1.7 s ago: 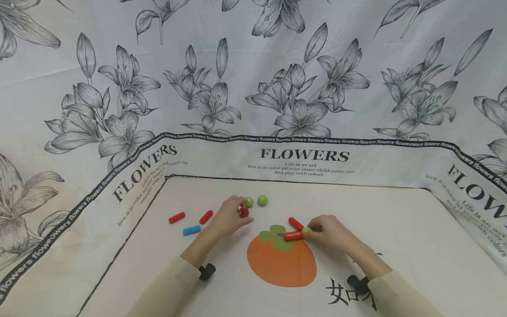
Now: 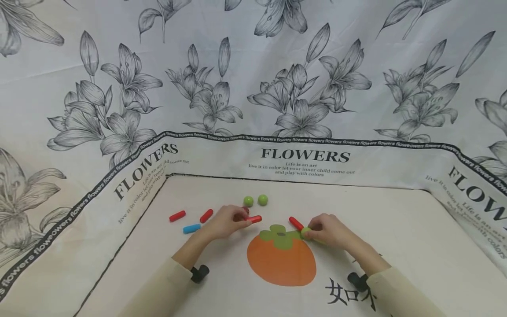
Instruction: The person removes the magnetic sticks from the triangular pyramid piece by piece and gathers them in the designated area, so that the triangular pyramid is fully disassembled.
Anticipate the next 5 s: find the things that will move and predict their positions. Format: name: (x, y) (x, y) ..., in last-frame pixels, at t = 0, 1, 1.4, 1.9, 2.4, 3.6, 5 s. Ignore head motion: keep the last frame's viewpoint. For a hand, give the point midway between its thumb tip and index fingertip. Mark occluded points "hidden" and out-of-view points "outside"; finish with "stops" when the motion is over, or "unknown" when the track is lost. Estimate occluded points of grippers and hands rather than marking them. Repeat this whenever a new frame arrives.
red magnetic stick: (253, 219) (209, 202) stops
red magnetic stick: (296, 224) (294, 224) (293, 227) (294, 227) (293, 228) (262, 212) (197, 198)
left hand: (259, 222) (214, 206) (221, 199) (288, 224) (298, 232) (267, 215) (203, 201)

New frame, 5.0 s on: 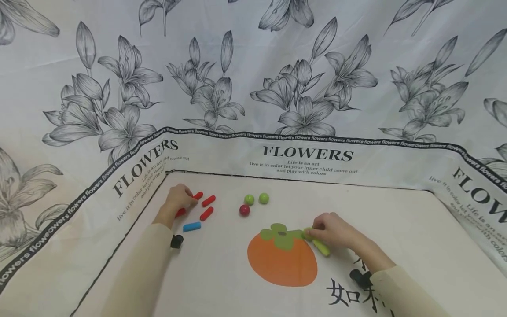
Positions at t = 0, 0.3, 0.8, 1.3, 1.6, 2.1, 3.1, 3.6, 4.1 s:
yellow-green magnetic stick: (320, 247) (306, 248) (304, 247) (297, 238) (297, 237) (298, 237) (219, 203) (178, 197) (179, 202)
green magnetic ball: (308, 234) (309, 234) (309, 235) (310, 233) (310, 233) (310, 233) (308, 234) (308, 234) (295, 215)
left hand: (203, 199) (203, 199) (209, 190) (266, 219) (296, 237) (303, 240) (227, 206) (185, 198) (186, 204)
right hand: (316, 235) (320, 235) (313, 238) (313, 237) (313, 237) (313, 237) (313, 236) (313, 236) (299, 216)

